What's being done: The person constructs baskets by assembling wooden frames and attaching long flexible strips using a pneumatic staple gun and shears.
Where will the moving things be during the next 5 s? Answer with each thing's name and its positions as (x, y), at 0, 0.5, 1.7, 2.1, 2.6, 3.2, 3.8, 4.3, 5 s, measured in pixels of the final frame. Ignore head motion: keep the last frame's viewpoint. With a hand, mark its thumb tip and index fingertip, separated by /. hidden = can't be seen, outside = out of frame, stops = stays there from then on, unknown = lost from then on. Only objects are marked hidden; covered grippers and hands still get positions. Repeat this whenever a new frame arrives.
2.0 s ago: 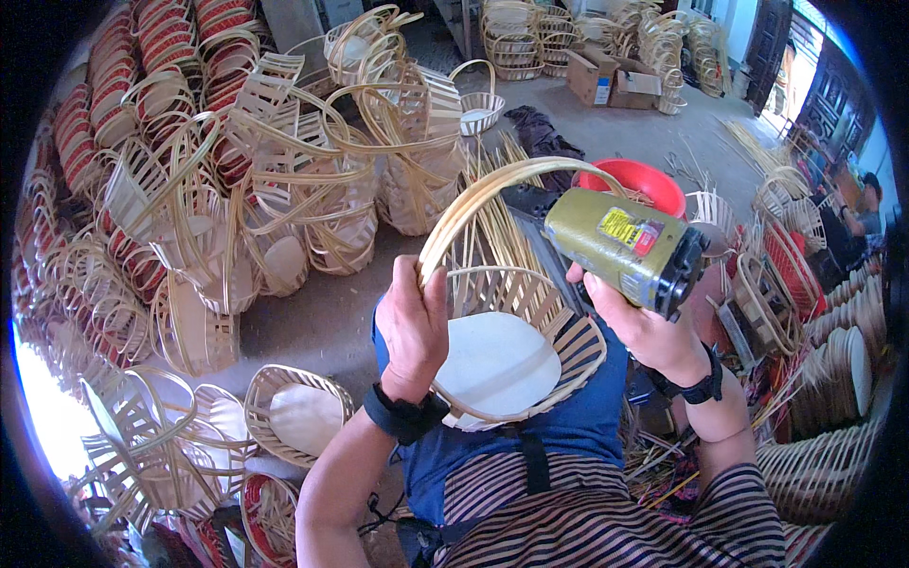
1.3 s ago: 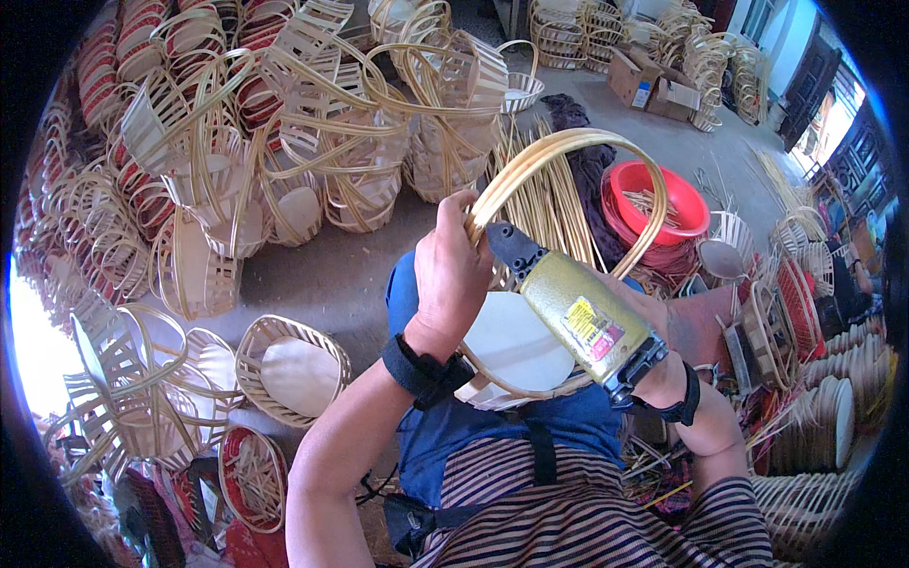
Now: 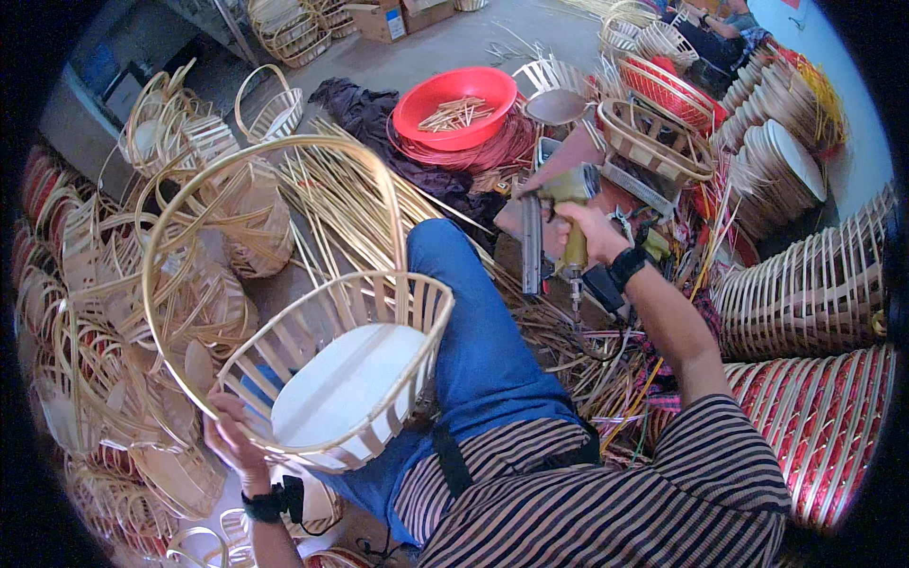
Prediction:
oval bamboo basket with multi-strip handle: (338, 366) (361, 351) (370, 352) (369, 352) (375, 381) (337, 362) (347, 365) (358, 341) (344, 332)
yellow-green staple gun with black magazine: hidden (654, 248) (496, 360) (486, 360) (409, 325) (647, 265) hidden hidden hidden
white-handled shears: hidden hidden (622, 236) (622, 236) (622, 236) (622, 236) (586, 209) (545, 181) (399, 335)
left hand: (225, 401)/(243, 403) (317, 309)/(290, 320) (410, 346)/(351, 283) (402, 343)/(337, 279) (402, 349)/(302, 310) (286, 353)/(232, 313) (302, 342)/(246, 310) (324, 276)/(269, 269) (319, 271)/(270, 269)
right hand: (563, 197)/(558, 200) (616, 223)/(618, 224) (514, 381)/(495, 360) (502, 381)/(483, 363) (442, 338)/(422, 321) (645, 272)/(661, 243) (603, 214)/(646, 211) (530, 227)/(533, 188) (436, 338)/(437, 303)

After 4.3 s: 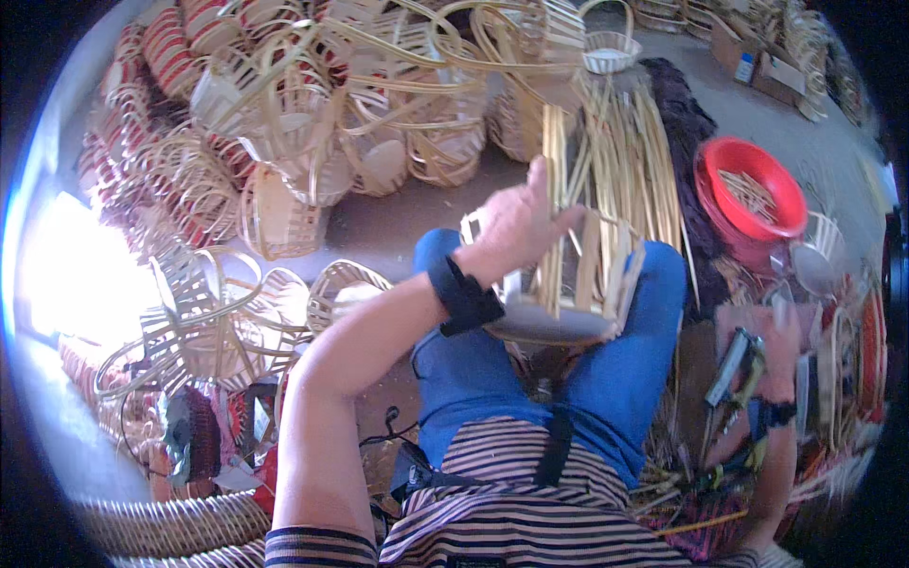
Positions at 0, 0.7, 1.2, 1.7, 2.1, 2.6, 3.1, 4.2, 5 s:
oval bamboo basket with multi-strip handle: (557, 270) (555, 252) (473, 198) (409, 261) (404, 263) (397, 262) (393, 256) outside (404, 50)
white-handled shears: (780, 315) (611, 307) (627, 326) (567, 321) (554, 312) (556, 316) (689, 324) (762, 400) (762, 400)
left hand: (586, 199)/(542, 146) (586, 191)/(542, 147) (336, 156)/(360, 151) (317, 290)/(330, 286) (315, 291)/(327, 285) (306, 293)/(317, 284) (287, 277)/(299, 260) (495, 3)/outside (458, 206)/(463, 194)
right hand: (737, 331)/(759, 305) (627, 336)/(645, 311) (628, 357)/(622, 335) (593, 330)/(547, 332) (570, 323)/(552, 352) (580, 321)/(545, 348) (693, 334)/(689, 334) (687, 374)/(692, 372) (647, 374)/(650, 377)

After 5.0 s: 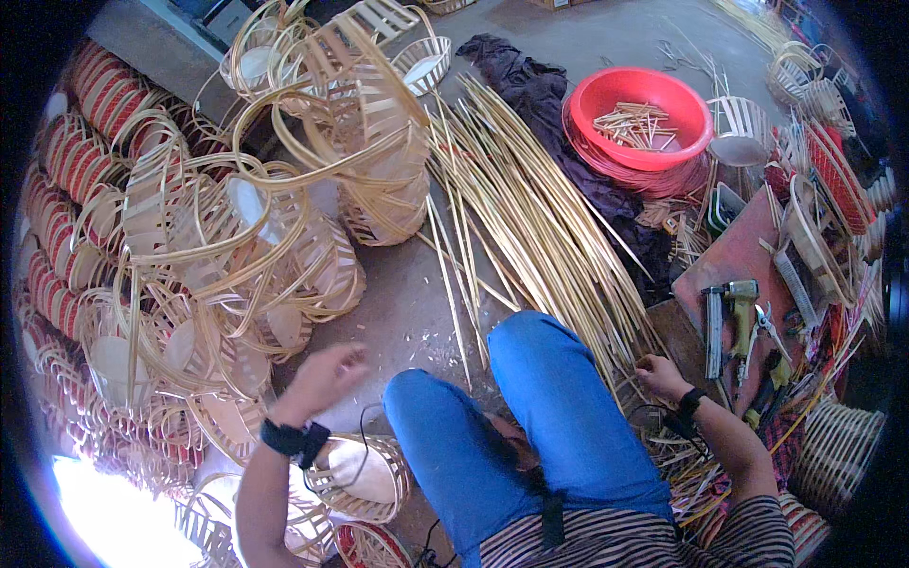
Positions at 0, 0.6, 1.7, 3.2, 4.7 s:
long bamboo strip: (614, 234) (614, 234) (609, 233) (592, 229) (496, 113)
slatted bamboo basket with handle: (376, 163) (376, 163) (376, 163) (376, 163) (350, 121)
slatted bamboo basket with handle: (355, 85) (355, 85) (355, 85) (355, 85) (402, 57)
left hand: (372, 358)/(370, 338) (429, 410)/(437, 398) (340, 450)/(359, 457) (405, 415)/(418, 410) unknown
right hand: (642, 361)/(647, 358) (635, 366)/(638, 364) (624, 309)/(632, 288) (664, 304)/(664, 307) (544, 129)/(549, 139)

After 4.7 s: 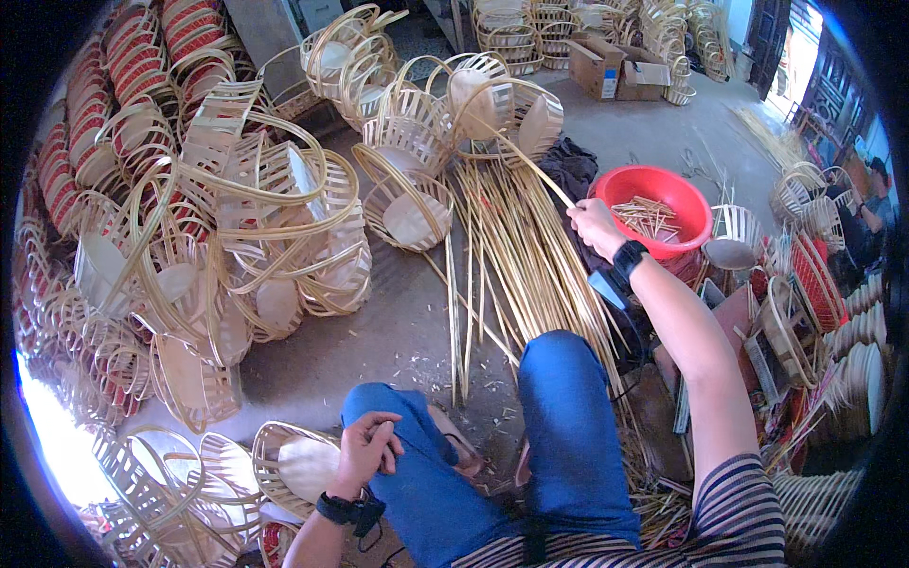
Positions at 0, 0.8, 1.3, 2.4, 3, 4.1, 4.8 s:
long bamboo strip: (540, 173) (598, 214) (630, 117) (388, 298) (446, 337) (433, 380) (707, 163)
oval bamboo basket with wooden base: (301, 466) (301, 466) (301, 466) (301, 466) (301, 466) (301, 466) (320, 467)
right hand: (576, 198)/(576, 208) (652, 291)/(643, 290) (706, 185)/(701, 187) (629, 366)/(626, 351) (588, 301)/(600, 287) (618, 337)/(620, 338) (726, 303)/(718, 308)

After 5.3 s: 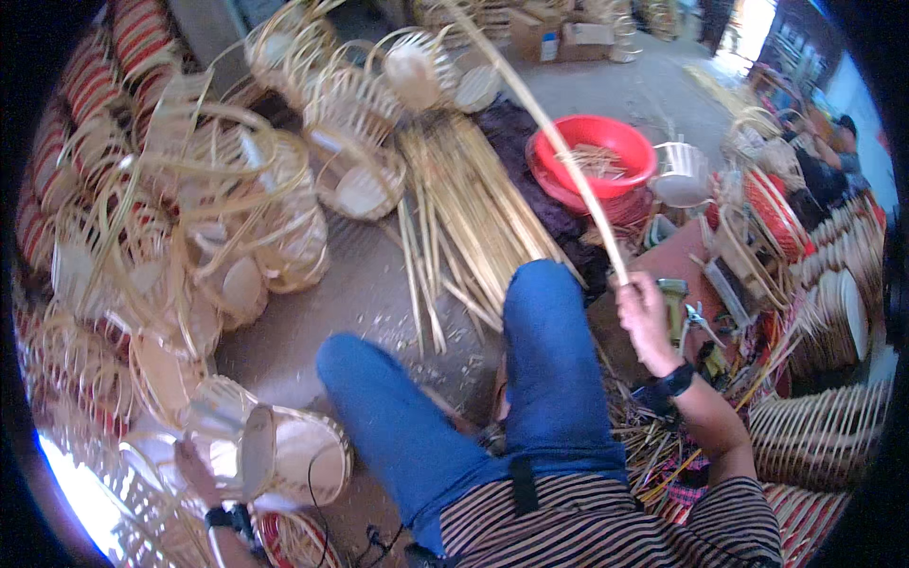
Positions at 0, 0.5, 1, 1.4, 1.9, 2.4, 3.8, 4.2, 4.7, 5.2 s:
yellow-green staple gun with black magazine: (714, 364) (714, 364) (714, 364) (714, 364) (705, 354) (719, 390) (563, 401) (601, 358) (567, 352) (561, 348)
long bamboo strip: (551, 135) (428, 157) (365, 164) (324, 148) (344, 170) (410, 209) (449, 234) (430, 217) (449, 214) (410, 204)
oval bamboo basket with wooden base: (227, 437) (424, 289) (499, 321) (463, 361) (496, 347) (482, 353) (477, 359) (486, 372) (478, 384) (499, 368)
left hand: (275, 399)/(269, 401) (444, 270)/(424, 237) (456, 290)/(443, 234) (451, 323)/(443, 248) (448, 347)/(435, 253) (484, 338)/(477, 259) (505, 328)/(500, 254) (497, 325)/(440, 221) (511, 343)/(475, 253) unknown
right hand: (628, 277)/(624, 275) (499, 309)/(492, 296) (395, 348)/(391, 354) (426, 362)/(425, 381) (675, 348)/(682, 352) (716, 358)/(715, 365) (576, 418)/(567, 399) (612, 372)/(597, 339) (585, 358)/(566, 335) (579, 350)/(561, 322)

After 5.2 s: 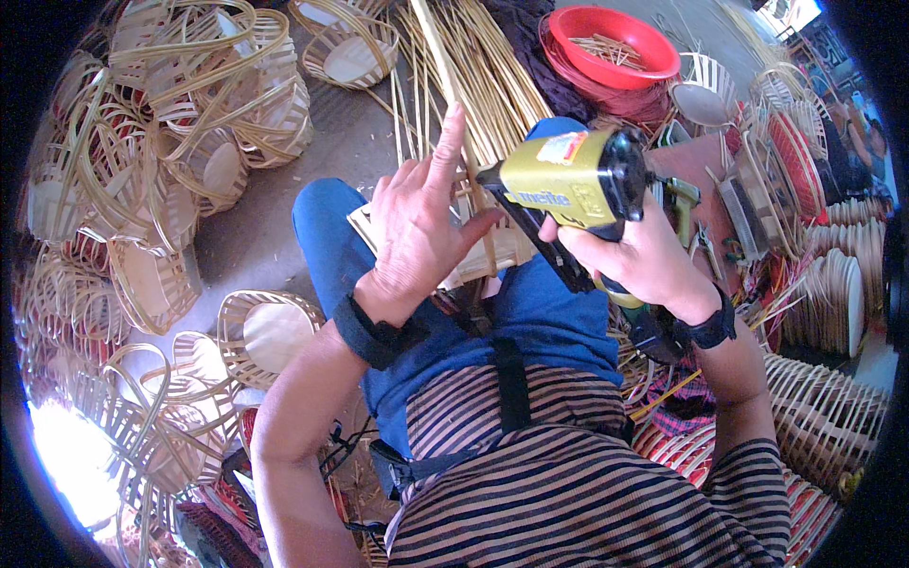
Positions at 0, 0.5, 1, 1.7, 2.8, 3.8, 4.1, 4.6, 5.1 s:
yellow-green staple gun with black magazine: (565, 185) (688, 256) (720, 270) hidden (699, 283) stops
long bamboo strip: (394, 42) (344, 32) (380, 96) (122, 223) (119, 124) (428, 17) outside outside outside
oval bamboo basket with wooden base: (451, 217) (451, 204) (437, 216) (434, 179) (435, 184) (450, 172) (456, 166) (522, 145) (449, 163)
right hand: (581, 219)/(562, 183) (681, 267)/(695, 245) (693, 240)/(718, 220) (490, 260)/(484, 248) unknown

